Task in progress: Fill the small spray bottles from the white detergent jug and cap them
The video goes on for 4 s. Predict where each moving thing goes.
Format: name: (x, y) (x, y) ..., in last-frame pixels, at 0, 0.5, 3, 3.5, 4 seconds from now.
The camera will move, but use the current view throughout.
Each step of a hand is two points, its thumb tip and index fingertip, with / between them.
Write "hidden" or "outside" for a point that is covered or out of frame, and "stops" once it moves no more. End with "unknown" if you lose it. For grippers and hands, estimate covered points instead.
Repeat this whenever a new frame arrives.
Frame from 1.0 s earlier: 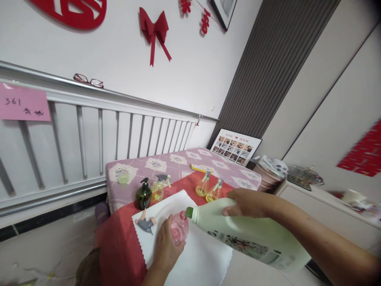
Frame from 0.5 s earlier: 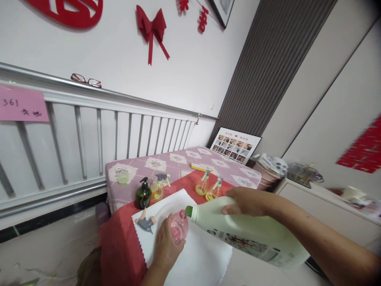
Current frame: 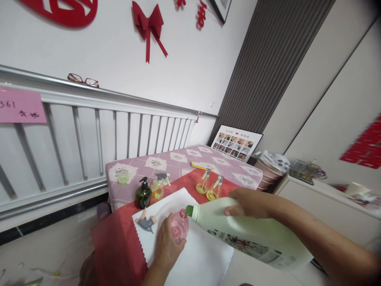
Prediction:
white detergent jug: (251, 231) (234, 220) (205, 201) stops
right hand: (227, 212)/(231, 209) (226, 204)/(225, 204) (210, 211)/(210, 209) stops

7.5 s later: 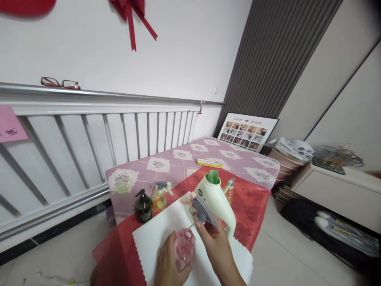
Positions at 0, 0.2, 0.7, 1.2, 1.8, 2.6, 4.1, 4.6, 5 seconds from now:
gray and pink spray head: (202, 212) (196, 217) (192, 224) (190, 226) (190, 230) (189, 228) hidden (188, 232) (188, 232)
left hand: (183, 266)/(173, 234) (182, 264)/(172, 234) (182, 265)/(173, 234) (182, 265)/(173, 234) (182, 266)/(173, 235) (175, 250)/(174, 232) unknown
right hand: (195, 219)/(195, 211) (191, 227)/(190, 220) (188, 233)/(184, 228) (187, 235)/(184, 227) (187, 239)/(182, 230) (186, 238)/(184, 232) unknown

